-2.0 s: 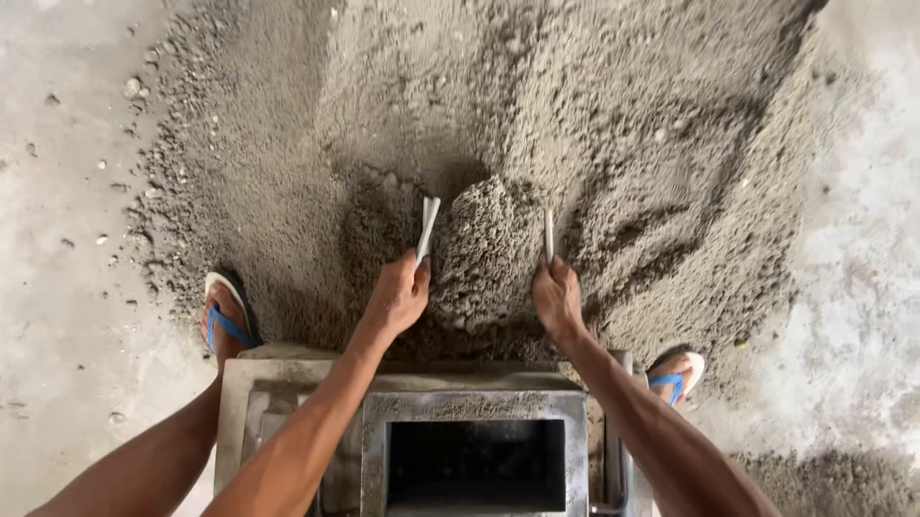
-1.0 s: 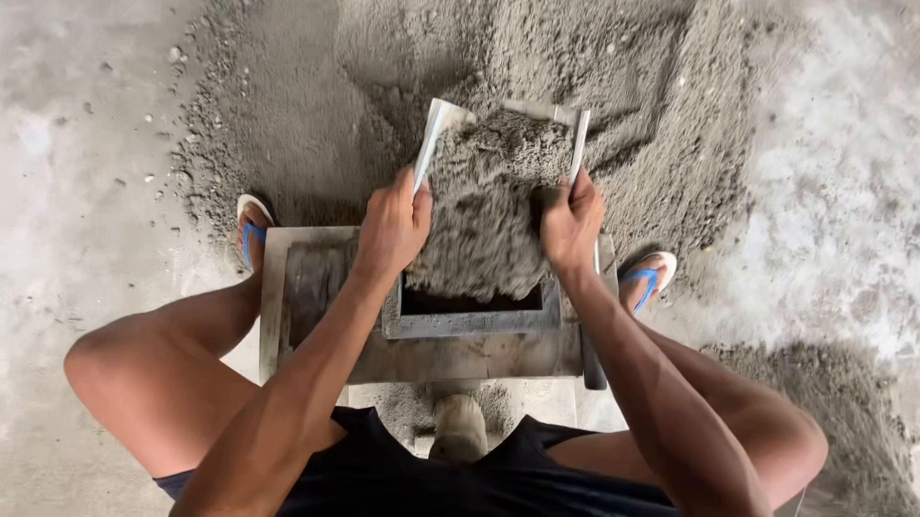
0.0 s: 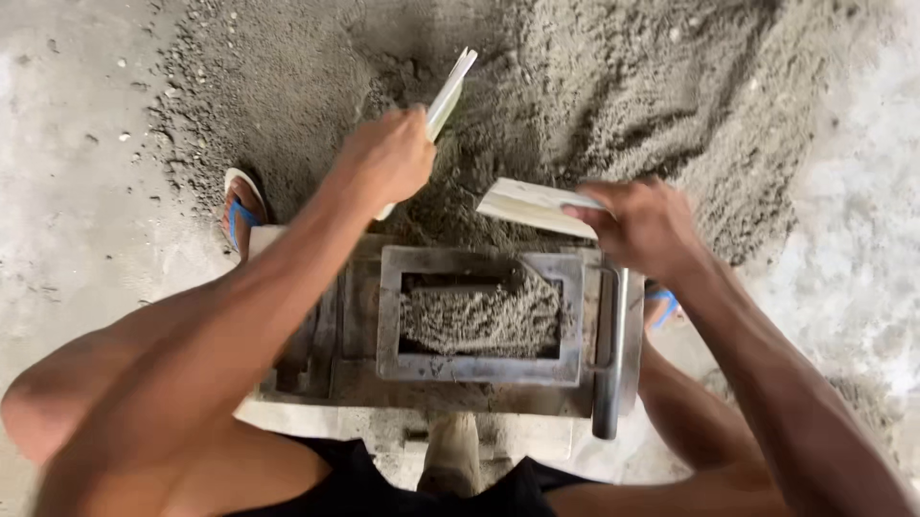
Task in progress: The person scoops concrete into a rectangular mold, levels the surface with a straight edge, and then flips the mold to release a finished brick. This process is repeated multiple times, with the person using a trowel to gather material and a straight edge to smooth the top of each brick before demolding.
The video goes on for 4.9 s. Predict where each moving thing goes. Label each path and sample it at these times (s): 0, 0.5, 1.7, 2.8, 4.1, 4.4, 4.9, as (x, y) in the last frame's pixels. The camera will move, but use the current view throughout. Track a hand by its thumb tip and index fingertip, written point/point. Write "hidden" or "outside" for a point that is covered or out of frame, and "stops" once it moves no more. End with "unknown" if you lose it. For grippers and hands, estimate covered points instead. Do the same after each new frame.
pale metal scraper plate: (434, 122) (388, 142) (417, 236) (413, 249) (469, 162) stops
tarnished metal scraper plate: (543, 210) (491, 204) (581, 302) (575, 288) (574, 160) stops
left hand: (422, 159)/(417, 140) (379, 148)/(371, 141) (413, 320)/(407, 288) (435, 346)/(412, 304) (443, 165)/(450, 157) (416, 324)/(426, 312) (345, 387)/(348, 368)
right hand: (572, 225)/(576, 229) (491, 190)/(497, 194) (618, 392)/(587, 337) (584, 389)/(568, 348) (607, 302)/(599, 307) (482, 401)/(461, 388) (415, 390)/(404, 390)

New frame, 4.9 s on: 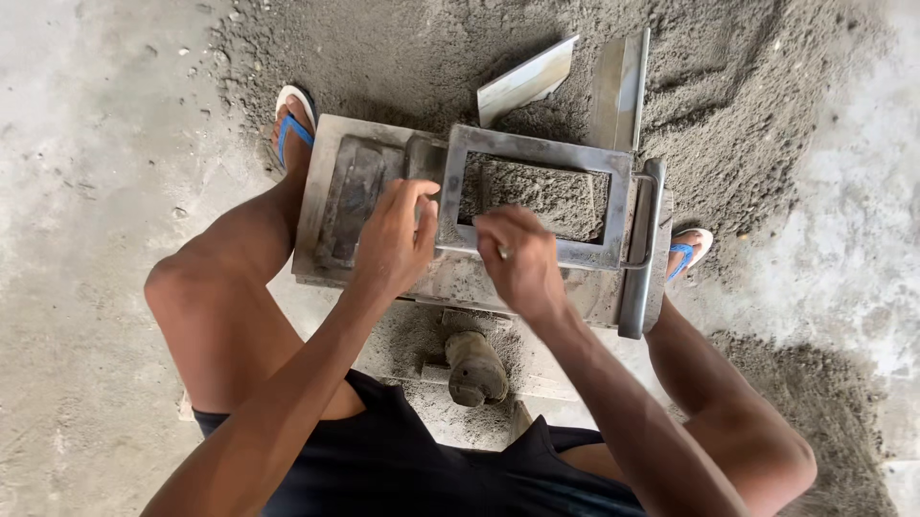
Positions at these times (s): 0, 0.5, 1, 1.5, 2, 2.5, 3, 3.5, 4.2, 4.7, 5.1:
wooden tamper block: hidden hidden (209, 374) (157, 94) (587, 185) (578, 193) (547, 185) (527, 195) (532, 195) (521, 198) (530, 202)
thick steel rod: (643, 248) (643, 248) (643, 248) (643, 248) (640, 257) (723, 239) (619, 265) (617, 261) (568, 262) (584, 277) (569, 218)
left hand: (431, 212)/(436, 197) (119, 206)/(114, 194) (236, 372)/(207, 358) (187, 91)/(164, 38) (615, 219)/(603, 169) (621, 232)/(606, 185) (497, 231)/(504, 144) (482, 246)/(495, 165) (491, 238)/(496, 156) (486, 249)/(491, 164) (503, 240)/(501, 154)
right hand: (484, 240)/(474, 239) (147, 192)/(138, 195) (191, 332)/(186, 337) (560, 95)/(552, 90) (626, 235)/(647, 243) (751, 204)/(717, 213) (602, 204)/(593, 241) (615, 188)/(583, 229) (575, 218)/(553, 257) (591, 209)/(560, 257) (574, 218)/(549, 251)

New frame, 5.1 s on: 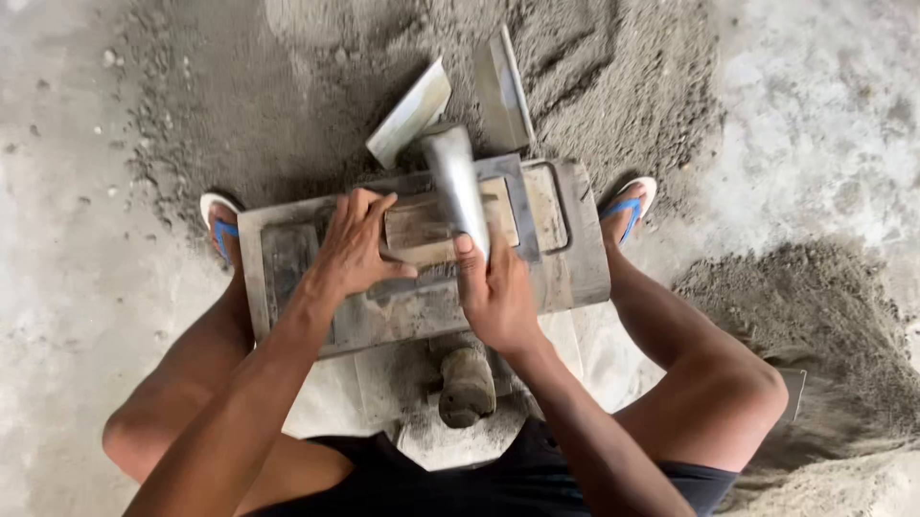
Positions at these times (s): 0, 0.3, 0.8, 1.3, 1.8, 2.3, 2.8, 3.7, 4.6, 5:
wooden tamper block: (434, 227) (450, 224) (449, 220) (296, 221) (204, 474) hidden hidden hidden hidden hidden
thick steel rod: (471, 230) (530, 294) (535, 206) (543, 202) stops
blue-grey metal scraper plate: (791, 395) (791, 395) (791, 395) (791, 395) hidden hidden hidden (793, 382) (781, 390) (878, 295)
left hand: (422, 271)/(392, 195) (444, 266)/(413, 191) (471, 247)/(449, 204) (327, 248)/(295, 194) (236, 462)/(193, 444) (137, 279)/(121, 248) (412, 232)/(411, 191) (823, 363)/(791, 348) (826, 311)/(802, 299) (700, 200)/(694, 177)
right hand: (455, 239)/(455, 271) (516, 233)/(502, 280) (537, 208)/(533, 203) (315, 240)/(308, 193) (200, 454)/(199, 439) (262, 285)/(240, 261) (457, 226)/(447, 187) (768, 410)/(762, 415) (757, 396)/(755, 404) (846, 317)/(859, 343)

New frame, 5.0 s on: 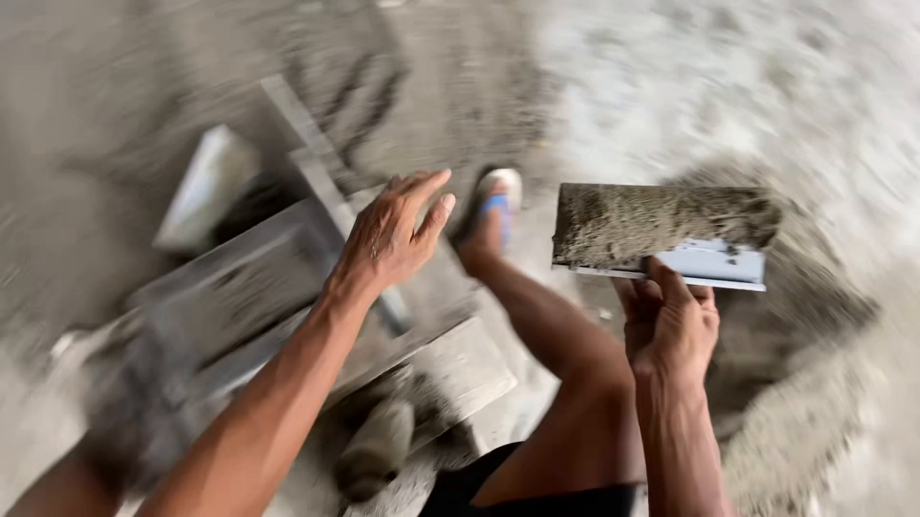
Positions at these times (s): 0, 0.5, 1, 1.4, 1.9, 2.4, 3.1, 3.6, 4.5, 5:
blue-grey metal scraper plate: (661, 238) (208, 335) (1, 380) (153, 301) (260, 206) (144, 243) (97, 352) (274, 192) (584, 188) (879, 358)
left hand: (449, 203)/(452, 178) (166, 326)/(153, 294) (27, 354)/(32, 308) (169, 311)/(159, 274) (165, 304)/(165, 268) (156, 315)/(160, 274) (78, 347)/(80, 304) (159, 312)/(155, 275) (415, 237)/(438, 210) (828, 293)/(803, 280)
right hand: (656, 267)/(677, 289) (314, 313)/(326, 322) (175, 325)/(200, 275) (270, 279)/(308, 212) (340, 205)/(362, 175) (264, 242)/(265, 222) (192, 351)/(221, 291) (349, 205)/(382, 183) (609, 200)/(638, 208) (870, 356)/(856, 356)

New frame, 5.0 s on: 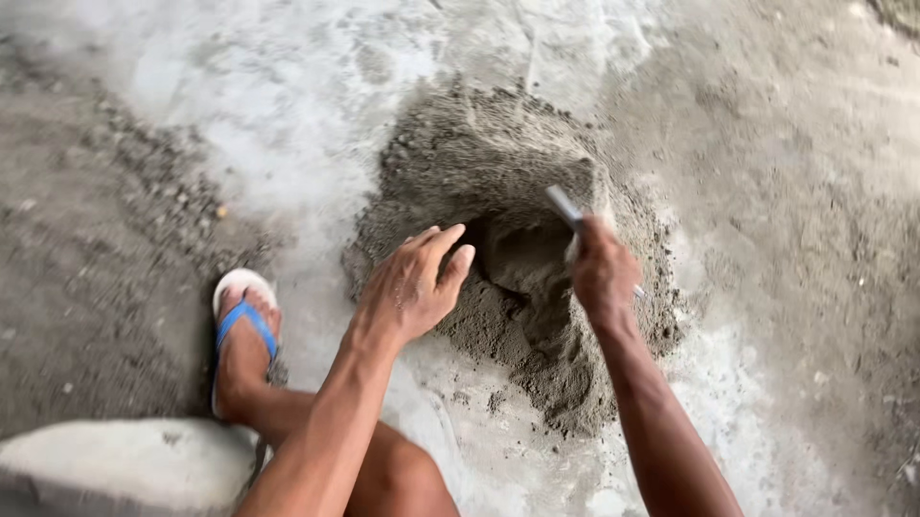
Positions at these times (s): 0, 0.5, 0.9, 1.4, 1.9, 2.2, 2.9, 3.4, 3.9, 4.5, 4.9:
blue-grey metal scraper plate: (589, 234) (491, 249) (423, 208) (402, 193) (427, 272) (361, 223) (337, 353) (409, 416) (610, 422) (520, 356) (434, 361)
left hand: (471, 257)/(463, 237) (416, 207)/(418, 207) (348, 183)/(351, 191) (307, 211)/(318, 231) (292, 259)/(300, 268) (288, 269)/(297, 290) (313, 302)/(313, 336) (389, 300)/(373, 338) (563, 308)/(540, 311) (466, 290)/(450, 289) (222, 408)/(226, 415)
right hand: (585, 235)/(578, 240) (488, 256)/(484, 255) (423, 214)/(407, 206) (420, 201)/(409, 199) (435, 286)/(423, 280) (354, 223)/(343, 232) (338, 366)/(338, 371) (427, 435)/(428, 445) (610, 437)/(616, 446) (508, 369)/(515, 371) (408, 313)/(416, 289)

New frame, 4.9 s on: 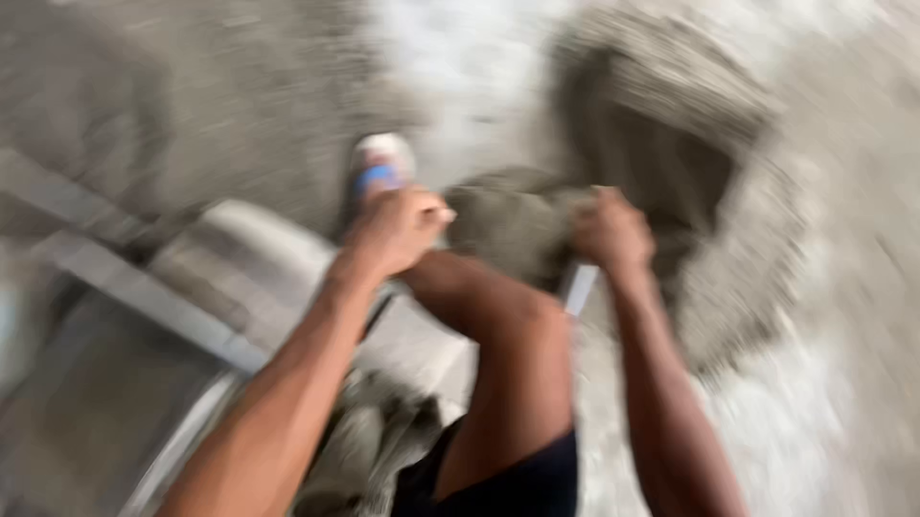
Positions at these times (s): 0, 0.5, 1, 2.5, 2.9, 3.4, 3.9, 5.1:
thick steel rod: (155, 302) (155, 302) (155, 302) (205, 353) (108, 464) (51, 468) (54, 465) outside
dark metal mold lid: hidden outside outside (56, 416) (12, 449) (1, 470) (39, 430) (39, 442)
left hand: (446, 221)/(441, 229) outside outside (138, 396)/(97, 340) (105, 462)/(20, 417) (103, 474)/(17, 425) (126, 451)/(33, 412) (125, 468)/(29, 428)
right hand: (584, 223)/(596, 205) (28, 475)/(30, 487) (66, 423)/(37, 426) (153, 351)/(201, 301) outside/(73, 461) outside/(6, 478) outside/(58, 469) outside

